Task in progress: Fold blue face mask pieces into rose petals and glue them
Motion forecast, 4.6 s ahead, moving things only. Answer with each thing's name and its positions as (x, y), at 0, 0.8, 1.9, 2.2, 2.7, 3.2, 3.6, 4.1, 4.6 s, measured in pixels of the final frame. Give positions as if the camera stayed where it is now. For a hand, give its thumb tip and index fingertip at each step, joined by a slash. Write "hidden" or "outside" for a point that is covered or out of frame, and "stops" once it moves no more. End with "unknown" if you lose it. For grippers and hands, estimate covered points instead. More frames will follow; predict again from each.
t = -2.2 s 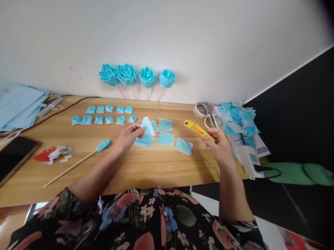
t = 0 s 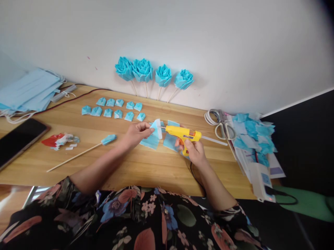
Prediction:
right hand: (185, 138)/(174, 133) (183, 138)/(175, 131) (181, 142)/(176, 146) (188, 140)/(179, 130) (182, 142)/(175, 142) (182, 142)/(177, 144) (181, 143)/(177, 149) (183, 141)/(176, 135) (191, 133)/(179, 141)

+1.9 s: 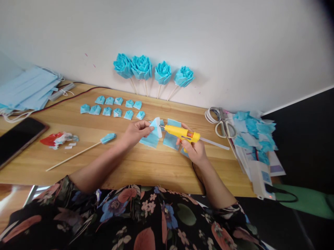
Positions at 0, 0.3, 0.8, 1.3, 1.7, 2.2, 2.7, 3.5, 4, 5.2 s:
yellow hot glue gun: (183, 134) (188, 134) (183, 135) (182, 135) (182, 135) (183, 133) (187, 131) (220, 146) (215, 144) (215, 144)
right hand: (181, 141)/(176, 144) (189, 138)/(179, 128) (182, 140)/(175, 140) (182, 141)/(177, 142) (181, 141)/(177, 147) (183, 139)/(176, 133) (192, 132)/(179, 140) (222, 141)/(216, 151) (215, 140)/(210, 137) (170, 131)/(166, 123)

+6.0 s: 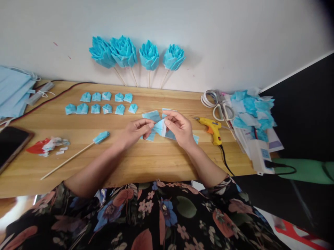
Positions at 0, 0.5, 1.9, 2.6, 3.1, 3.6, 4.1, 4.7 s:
folded blue mask petal: (160, 128) (155, 124) (169, 112) (168, 113) (174, 109) (172, 107) (164, 97) (150, 118)
wooden skewer with blue bud: (76, 155) (76, 155) (76, 155) (93, 146) (115, 134) (76, 152) stops
left hand: (155, 125)/(155, 127) (152, 125)/(147, 131) (117, 116)/(121, 108) (92, 145)/(93, 147) (118, 125)/(119, 120) (151, 116)/(154, 115) (145, 113)/(148, 118) (132, 105)/(138, 107)
right hand: (164, 121)/(162, 114) (168, 116)/(163, 109) (170, 118)/(171, 120) (170, 118)/(170, 119) (175, 114)/(176, 117) (171, 115)/(171, 117) (166, 107)/(168, 111) (159, 117)/(157, 119)

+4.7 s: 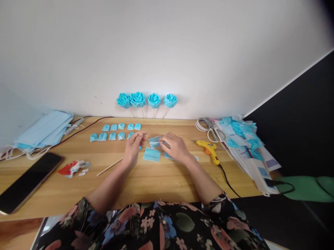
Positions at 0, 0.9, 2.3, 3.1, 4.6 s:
folded blue mask petal: (156, 142) (167, 133) (153, 137) (155, 138) (148, 134)
left hand: (143, 133)/(147, 134) (142, 132)/(146, 135) (152, 138)/(149, 144) (158, 142)/(154, 145) (148, 135)/(144, 142)
right hand: (163, 141)/(161, 143) (170, 134)/(170, 134) (160, 139)/(156, 138) (157, 144)/(161, 146) (171, 133)/(167, 140)

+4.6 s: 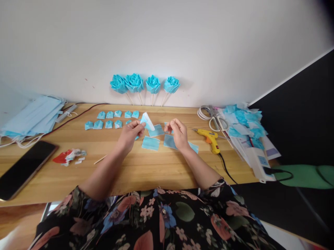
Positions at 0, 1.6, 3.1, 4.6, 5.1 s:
folded blue mask petal: (147, 122) hidden (151, 124) (139, 116) (145, 119)
right hand: (171, 120)/(167, 129) (171, 118)/(166, 115) (163, 125)/(163, 133) (165, 125)/(160, 115) (163, 125)/(158, 117)

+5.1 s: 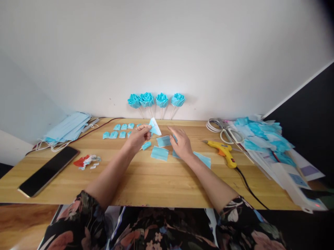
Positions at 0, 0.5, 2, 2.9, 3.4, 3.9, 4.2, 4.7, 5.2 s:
folded blue mask petal: (154, 127) (159, 133) stops
left hand: (153, 124)/(149, 131) (157, 131)/(153, 135) (155, 130)/(149, 136) (156, 131)/(150, 136) (156, 132)/(151, 137) (156, 132)/(151, 137) (156, 132)/(151, 137) (154, 128)/(149, 134) (155, 131)/(149, 138)
right hand: (171, 135)/(166, 127) (169, 123)/(165, 120) (159, 114)/(164, 118) (163, 114)/(166, 117) (172, 112)/(175, 115) (172, 112)/(175, 114) (173, 115)/(176, 120) (191, 124)/(190, 133) (194, 127)/(194, 135)

